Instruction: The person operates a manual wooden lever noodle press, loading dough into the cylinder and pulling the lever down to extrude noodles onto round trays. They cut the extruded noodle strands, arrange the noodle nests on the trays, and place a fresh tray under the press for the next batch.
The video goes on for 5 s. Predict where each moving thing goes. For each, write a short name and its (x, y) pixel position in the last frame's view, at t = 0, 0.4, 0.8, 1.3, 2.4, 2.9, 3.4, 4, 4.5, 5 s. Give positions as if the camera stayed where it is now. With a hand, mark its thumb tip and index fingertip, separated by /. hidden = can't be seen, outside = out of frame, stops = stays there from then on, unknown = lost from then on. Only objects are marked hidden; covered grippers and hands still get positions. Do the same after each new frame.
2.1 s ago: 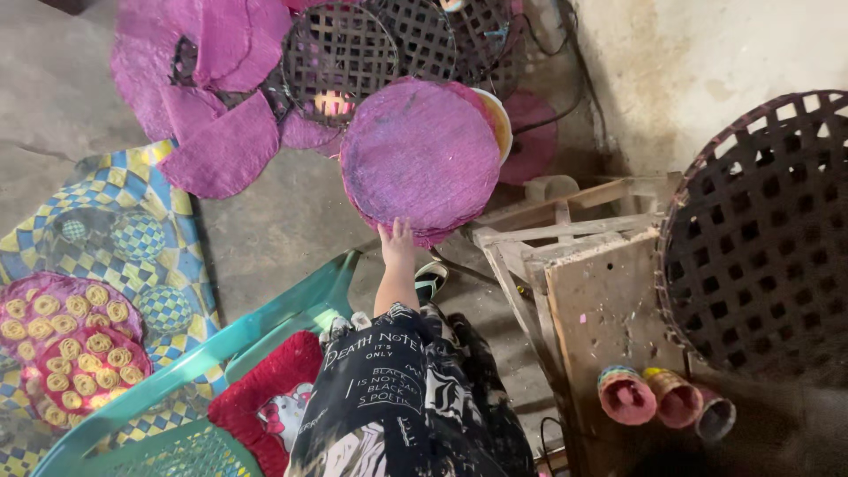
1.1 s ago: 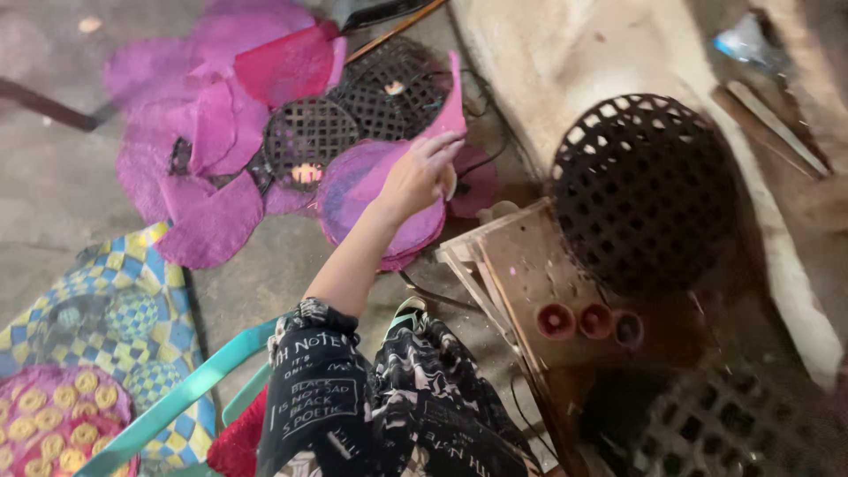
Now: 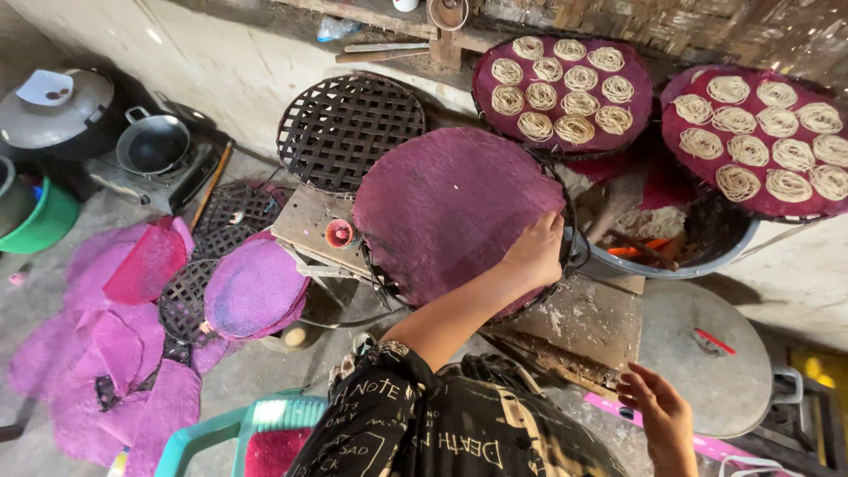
round purple mesh liner: (454, 216) (470, 227) (470, 220) (470, 220) (470, 220) (436, 100) (447, 139) (462, 218) (452, 232) (452, 232)
wooden press handle with metal cylinder: hidden hidden hidden (625, 215) (669, 237) (698, 237) (700, 245) (695, 217) (666, 194) (553, 161)
wooden press handle with white plunger: (620, 196) (620, 196) (620, 196) (637, 190) (682, 213) (718, 214) (724, 223) (714, 191) (688, 163) (576, 128)
left hand: (558, 261)/(563, 211) (482, 229)/(471, 188) (450, 269)/(439, 225) (457, 285)/(447, 236) (406, 241)/(388, 217) (341, 69)/(344, 44) (486, 239)/(504, 223) (483, 323)/(510, 297) (515, 310)/(517, 268) (542, 178)/(531, 159)
right hand: (639, 381)/(631, 367) (592, 339)/(600, 313) (614, 241)/(630, 233) (597, 215)/(624, 215) (699, 275)/(685, 270) (726, 294)/(717, 284) (738, 301)/(725, 291) (728, 292)/(718, 272) (699, 278)/(690, 253) (598, 166)/(599, 148)

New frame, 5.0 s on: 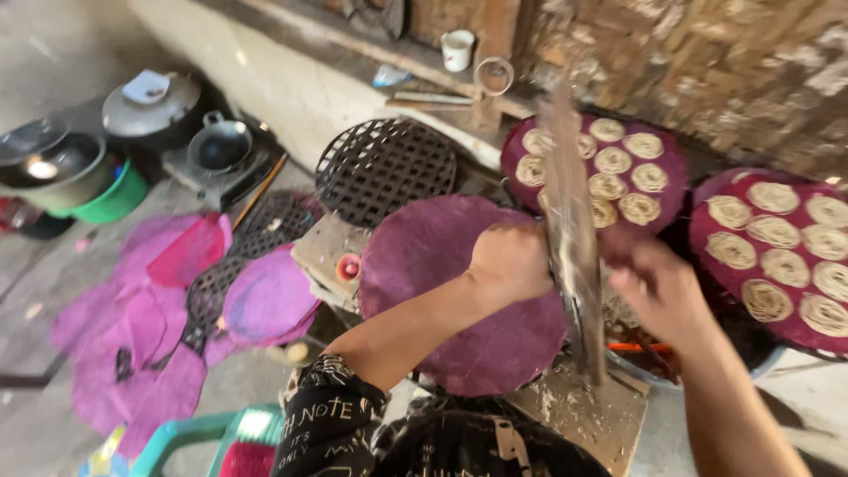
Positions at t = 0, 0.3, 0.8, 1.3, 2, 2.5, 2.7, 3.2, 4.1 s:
wooden press handle with metal cylinder: (562, 252) (582, 258) (494, 256) (396, 207) (453, 250) (430, 270) (430, 270) (596, 299) (599, 276)
wooden press handle with white plunger: (576, 238) (614, 255) (776, 287) (559, 253) (560, 316) (541, 327) (537, 337) (608, 353) (608, 330)
wooden-handled dough spatula: hidden hidden hidden hidden hidden (622, 332) (640, 333) (772, 306) (758, 268)
lump of pale dough: hidden hidden hidden hidden hidden hidden hidden (678, 285) (644, 272)
left hand: (550, 266)/(542, 245) (575, 290)/(576, 274) (504, 297)/(529, 243) (456, 233)/(450, 200) (495, 286)/(496, 260) (480, 300)/(478, 277) (472, 303)/(471, 274) (599, 313)/(607, 283) (598, 281)/(594, 264)
right hand: (605, 267)/(610, 248) (589, 251)/(620, 228) outside (611, 301)/(615, 279) (621, 300)/(622, 291) (593, 307)/(583, 296) (615, 333)/(615, 328) (815, 338)/(786, 313) (794, 296)/(826, 287)

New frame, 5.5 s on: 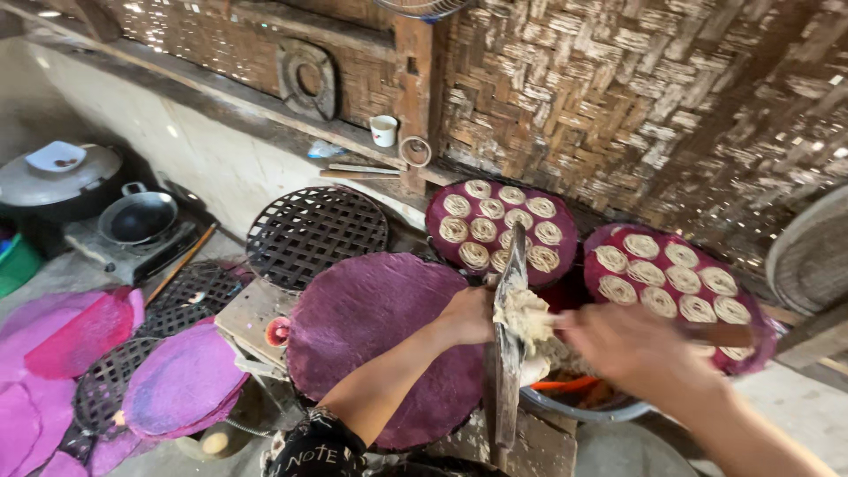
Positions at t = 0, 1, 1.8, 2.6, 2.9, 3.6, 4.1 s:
wooden press handle with metal cylinder: (510, 311) (504, 314) (509, 294) (487, 292) (485, 290) (317, 250) (340, 264)
wooden press handle with white plunger: (519, 378) (513, 386) (533, 357) (507, 367) (499, 370) (380, 359) (382, 377)
wooden-handled dough spatula: (629, 327) (605, 325) (596, 302) (562, 340) (576, 317) (549, 322) (502, 346)
lump of pale dough: (525, 315) (511, 309) (515, 288) (523, 318) (542, 291) (519, 297) (455, 362)
left hand: (505, 326)/(503, 305) (507, 326)/(504, 299) (514, 299)/(508, 287) (500, 298)/(503, 276) (495, 298)/(498, 277) (335, 289)/(343, 267) (347, 305)/(355, 287)
right hand: (597, 342)/(578, 319) (542, 328)/(544, 311) (594, 314)/(610, 306) (567, 351)/(573, 336) (581, 331)/(585, 319) (561, 342)/(559, 331) (508, 360)/(509, 348)

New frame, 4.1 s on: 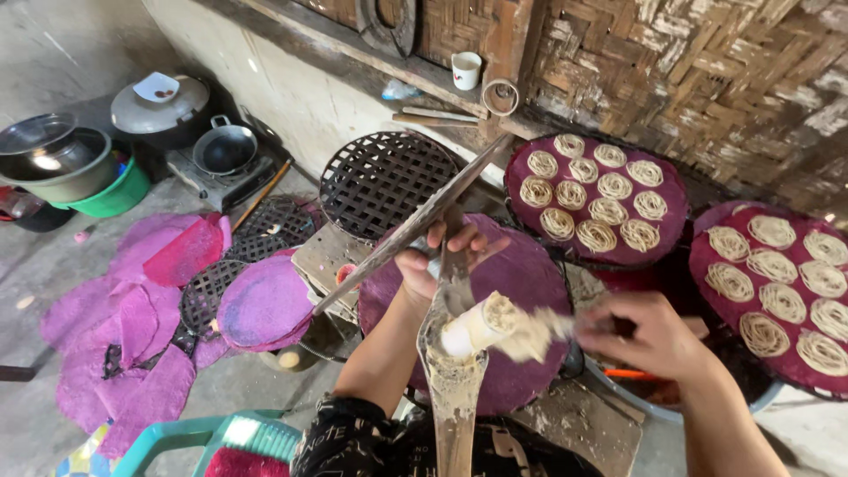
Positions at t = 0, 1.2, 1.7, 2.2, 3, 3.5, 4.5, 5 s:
wooden press handle with metal cylinder: (417, 221) (465, 322) (479, 326) (490, 385) (538, 370) (525, 363) (495, 344) (459, 336)
wooden press handle with white plunger: (453, 344) (617, 308) (508, 313) (577, 343) (583, 348) (574, 358) (540, 333) (498, 323)
left hand: (422, 266)/(431, 248) (457, 349)/(491, 302) (470, 357)/(487, 323) (412, 309)/(465, 178) (430, 238)/(453, 256) (407, 236)/(436, 256) (389, 206)/(431, 197) (339, 217)/(376, 199)
right hand: (589, 342)/(591, 329) (592, 373)/(643, 270) (516, 392)/(536, 323) (671, 446)/(546, 416) (686, 438)/(641, 391) (678, 471)/(644, 435) (621, 410)/(589, 376) (575, 394)/(566, 387)

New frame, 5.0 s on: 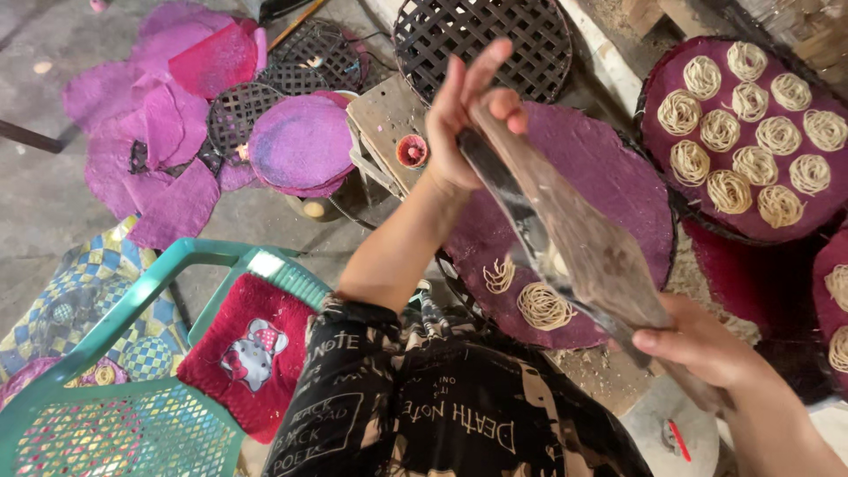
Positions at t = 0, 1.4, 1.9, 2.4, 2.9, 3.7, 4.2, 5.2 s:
wooden press handle with metal cylinder: (541, 252) (533, 214) (523, 188) (502, 180) (516, 204) (566, 204) (558, 197) (634, 200)
wooden press handle with white plunger: (594, 252) (582, 213) (561, 177) (535, 176) (550, 198) (600, 205) (590, 196) (673, 202)
left hand: (449, 61)/(506, 50) outside (404, 6)/outside outside (414, 35)/(467, 21) (478, 23)/(526, 18) (452, 0)/outside (614, 220)/(639, 169)
right hand: (641, 344)/(618, 329) (627, 265)/(583, 285) (606, 233)/(597, 253) (589, 238)/(582, 247) (593, 251)/(578, 261) (637, 256)/(627, 281) (633, 255)/(624, 269) (693, 278)/(636, 284)

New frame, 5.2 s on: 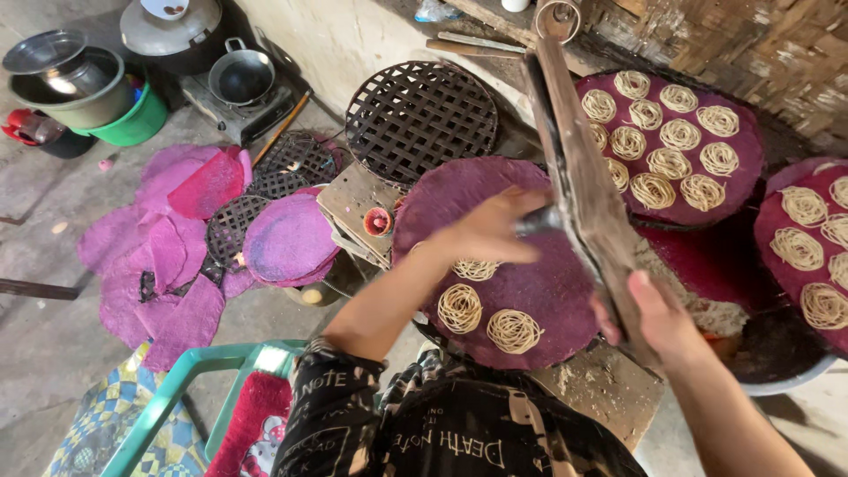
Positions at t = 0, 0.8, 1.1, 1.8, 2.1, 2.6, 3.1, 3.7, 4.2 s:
wooden press handle with metal cylinder: (567, 219) (578, 244) (543, 176) (547, 140) (539, 135) (535, 143) (538, 175) (523, 179) (504, 210)
wooden press handle with white plunger: (599, 212) (795, 385) (760, 356) (707, 309) (717, 305) (724, 302) (791, 264) (757, 172) (722, 177)
left hand: (546, 239)/(555, 192) (580, 264)/(578, 247) (568, 200)/(611, 174) (580, 133)/(607, 126) (562, 120)/(607, 149) (559, 130)/(606, 158) (588, 190)/(613, 167) (564, 168)/(584, 161) (540, 192)/(571, 185)
right hand: (637, 274)/(596, 292) (828, 338)/outside (814, 312)/outside (732, 267)/(811, 210) (742, 273)/(839, 219) (763, 259)/outside outside (708, 233)/(735, 177) (582, 261)/(615, 200)

